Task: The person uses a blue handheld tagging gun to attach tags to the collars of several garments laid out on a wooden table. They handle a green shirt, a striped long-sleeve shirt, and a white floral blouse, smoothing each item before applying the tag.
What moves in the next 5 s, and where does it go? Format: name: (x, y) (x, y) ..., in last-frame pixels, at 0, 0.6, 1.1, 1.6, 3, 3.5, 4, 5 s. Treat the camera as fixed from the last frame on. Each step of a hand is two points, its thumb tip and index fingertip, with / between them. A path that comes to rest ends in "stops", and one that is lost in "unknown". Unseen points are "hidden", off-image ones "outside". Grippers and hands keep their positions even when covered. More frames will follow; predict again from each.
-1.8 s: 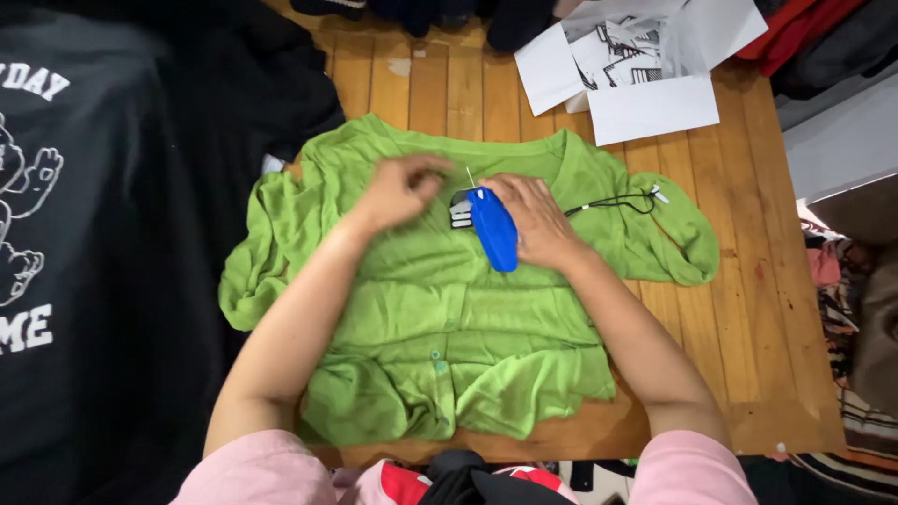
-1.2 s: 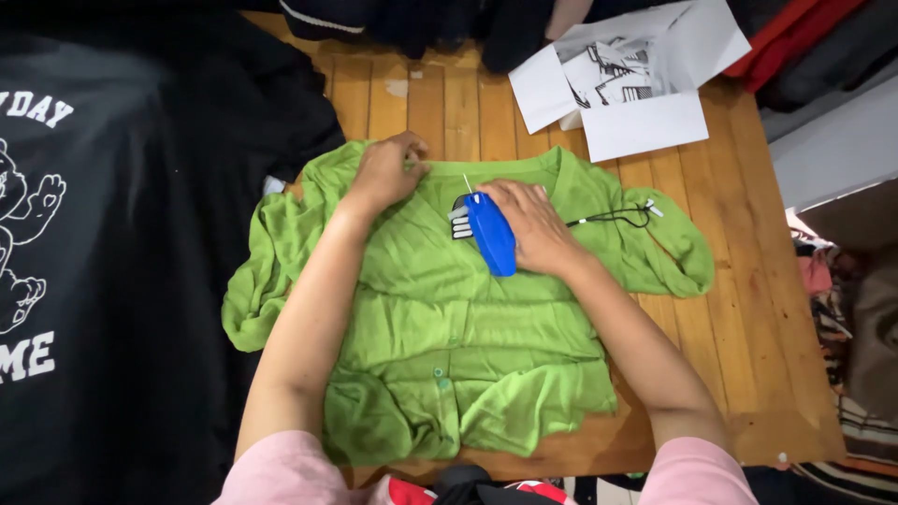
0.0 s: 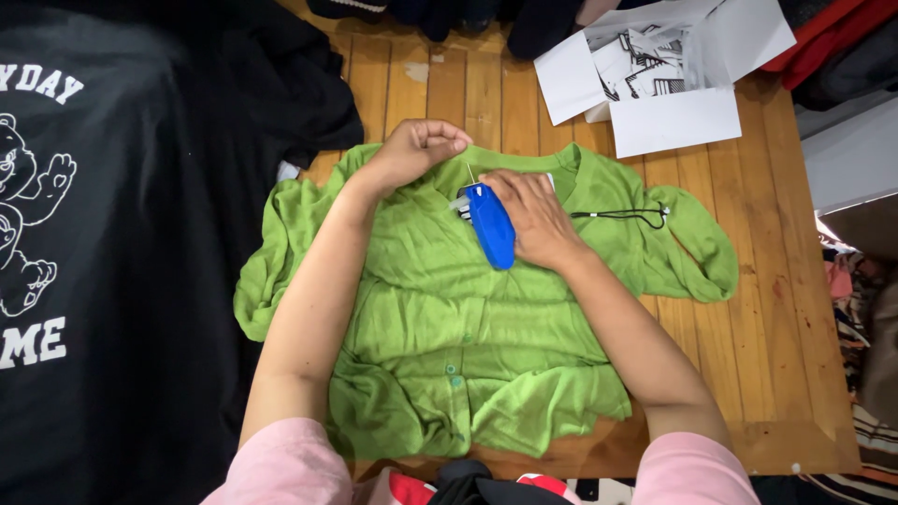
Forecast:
left hand: (463, 146)/(470, 139) (429, 150)/(386, 133) (379, 140)/(370, 121) (390, 147)/(377, 128) (384, 108)/(391, 119) (386, 93)/(396, 93) (457, 137)/(463, 119) (455, 163)/(467, 143)

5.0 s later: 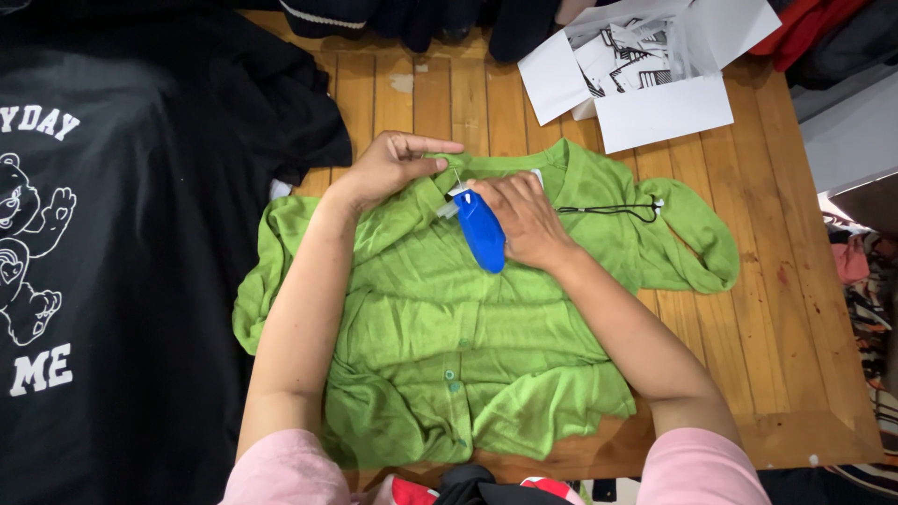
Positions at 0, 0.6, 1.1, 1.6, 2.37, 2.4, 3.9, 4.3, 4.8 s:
blue tagging gun: (481, 230) (482, 230) (483, 229) (504, 206) (535, 195) (535, 195) (526, 184) stops
black-and-white striped hang tag: hidden hidden hidden hidden (478, 187) (478, 187) (460, 184) stops
left hand: (441, 169)/(452, 149) (455, 174)/(460, 160) (460, 177)/(463, 165) (470, 158)/(474, 150) (485, 159)/(487, 146) (485, 159)/(487, 146) (459, 143)/(464, 138) (464, 153)/(468, 146) (465, 164)/(468, 155)
right hand: (477, 218)/(469, 181) (477, 216)/(472, 177) (480, 221)/(475, 178) (497, 196)/(512, 163) (496, 194)/(497, 223) (496, 194)/(497, 224) (488, 194)/(489, 225) (488, 195)/(493, 221) (493, 202)/(502, 219)

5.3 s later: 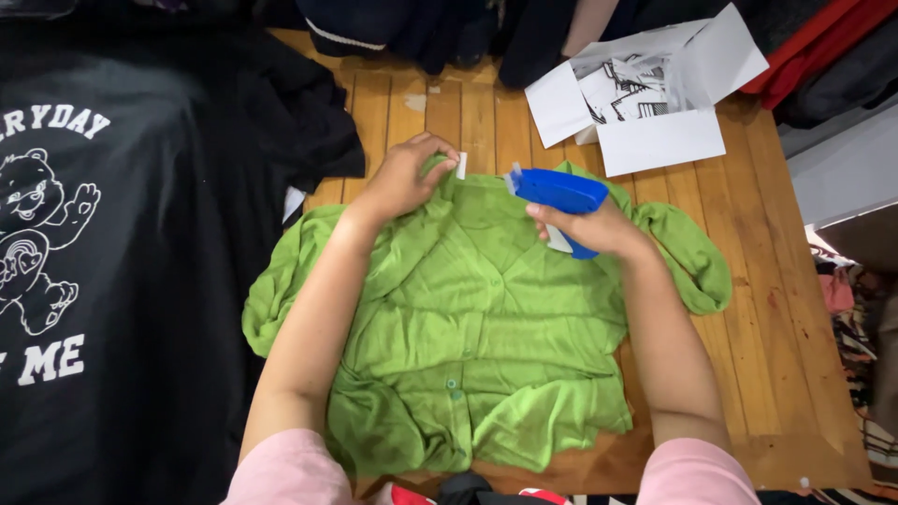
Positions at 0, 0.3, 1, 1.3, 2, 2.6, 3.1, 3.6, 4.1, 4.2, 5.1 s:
blue tagging gun: (561, 195) (550, 205) (560, 201) (557, 194) (665, 194) (653, 81) (632, 98) (640, 90) stops
black-and-white striped hang tag: (462, 166) (442, 153) (426, 167) (426, 167) (426, 167) (426, 167) (426, 167) (426, 167) (426, 167) (426, 167) (422, 151)
left hand: (453, 165)/(456, 158) (422, 153)/(427, 153) (373, 185)/(359, 178) (373, 153)/(354, 145) (363, 144)/(349, 142) (368, 142)/(356, 141) (370, 144)/(357, 140) (372, 151)/(359, 145) (365, 139)/(361, 135) (366, 138)/(363, 136) (344, 136)/(339, 122)
right hand: (531, 212)/(538, 224) (550, 228)/(547, 201) (566, 223)/(571, 198) (567, 220)/(571, 192) (682, 224)/(664, 179) (690, 101)/(659, 52) (662, 109)/(651, 75) (569, 211)/(585, 214) (524, 210)/(522, 207) (549, 196)/(543, 192) (610, 207)/(621, 184)

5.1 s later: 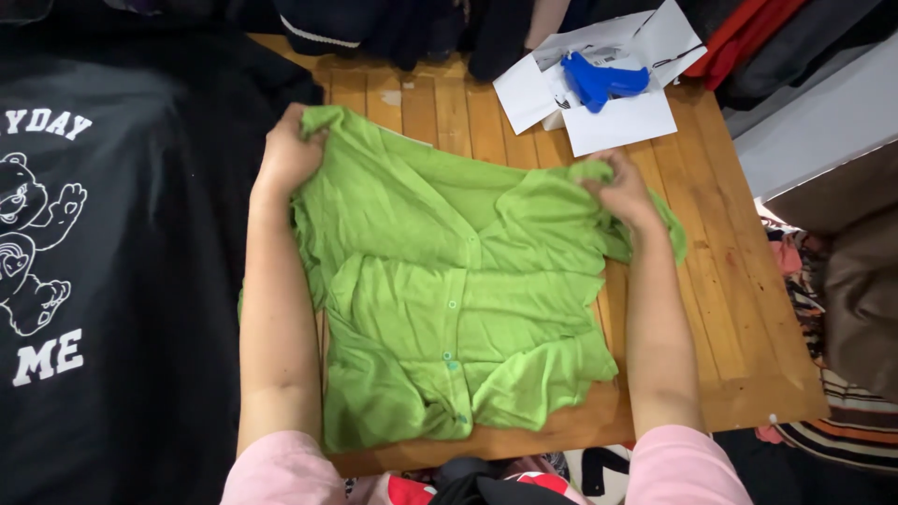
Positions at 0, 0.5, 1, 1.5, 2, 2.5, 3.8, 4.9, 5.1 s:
green button-up cardigan: (460, 275) (456, 277) (456, 312) (406, 262) (118, 254) outside (92, 195) (140, 221) (134, 223)
black-and-white striped hang tag: (407, 137) (408, 151) (397, 208) hidden hidden hidden hidden hidden outside
left hand: (327, 130)/(321, 117) (332, 147)/(320, 149) (367, 296)/(331, 254) (256, 217)/(253, 177) outside outside outside unknown
right hand: (584, 183)/(592, 161) (593, 153)/(602, 151) (540, 304)/(546, 244) (548, 201)/(529, 184) (303, 122)/(295, 90) (18, 135)/(2, 103) outside (250, 27)/(247, 24) (247, 25)/(246, 23)

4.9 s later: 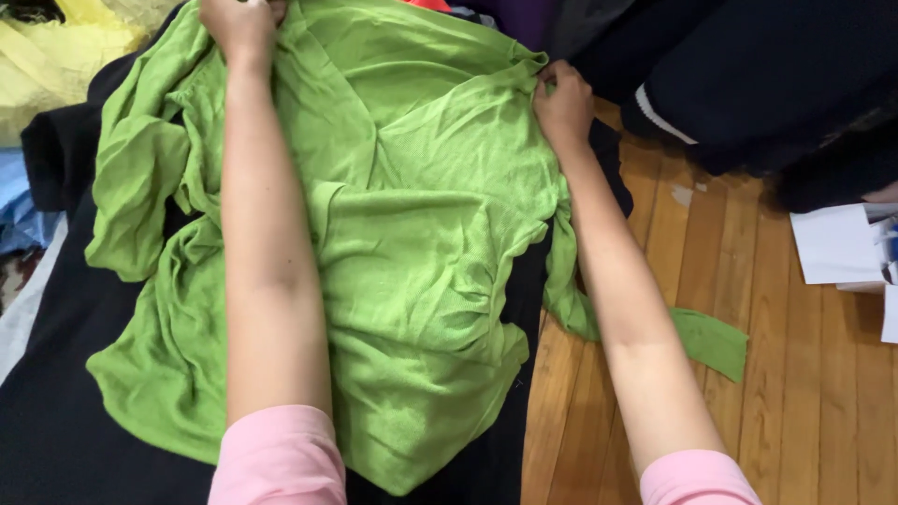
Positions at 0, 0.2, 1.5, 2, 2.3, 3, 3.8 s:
green button-up cardigan: (358, 224) (352, 224) (337, 244) (313, 391) (323, 307) (332, 306) (347, 288)
black-and-white striped hang tag: hidden (280, 28) hidden hidden hidden (275, 57) (275, 57)
right hand: (543, 82)/(542, 79) (542, 80)/(541, 77) (460, 368)/(473, 353) outside outside/(473, 480) (496, 262)/(498, 268) (499, 261)/(503, 274)

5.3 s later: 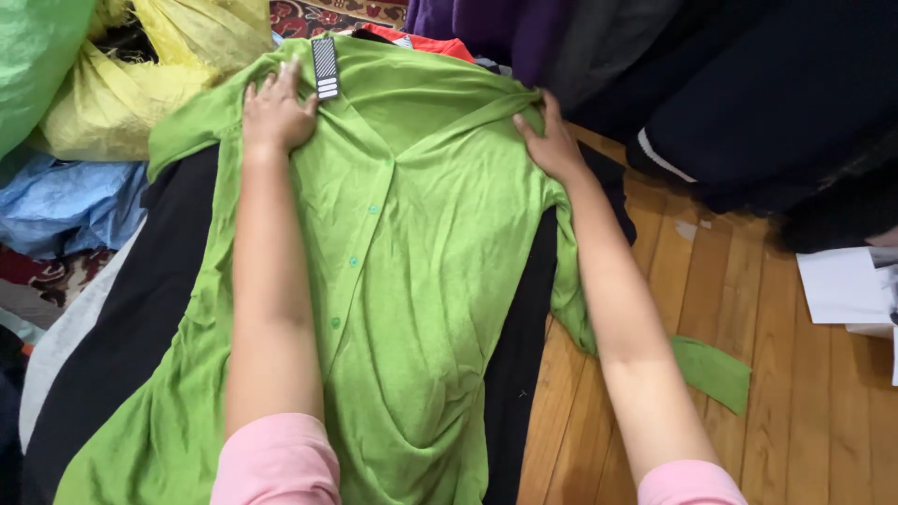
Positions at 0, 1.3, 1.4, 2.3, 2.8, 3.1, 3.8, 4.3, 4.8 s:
green button-up cardigan: (372, 267) (290, 260) (285, 264) (294, 260) (298, 264) (302, 263) (309, 260) (308, 259) (317, 269)
left hand: (319, 95)/(291, 55) (484, 177)/(506, 141) (482, 163)/(495, 141) (553, 252)/(559, 249) (500, 199)/(528, 175) (426, 172)/(448, 122) (429, 168)/(421, 150) (526, 195)/(526, 192) (470, 137)/(485, 131)
right hand: (514, 118)/(542, 89) (603, 255)/(604, 262) (651, 251)/(658, 253) (587, 252)/(587, 247) (587, 198)/(596, 186) (524, 107)/(527, 101) (536, 176)/(535, 150) (554, 181)/(554, 175) (546, 119)/(545, 116)

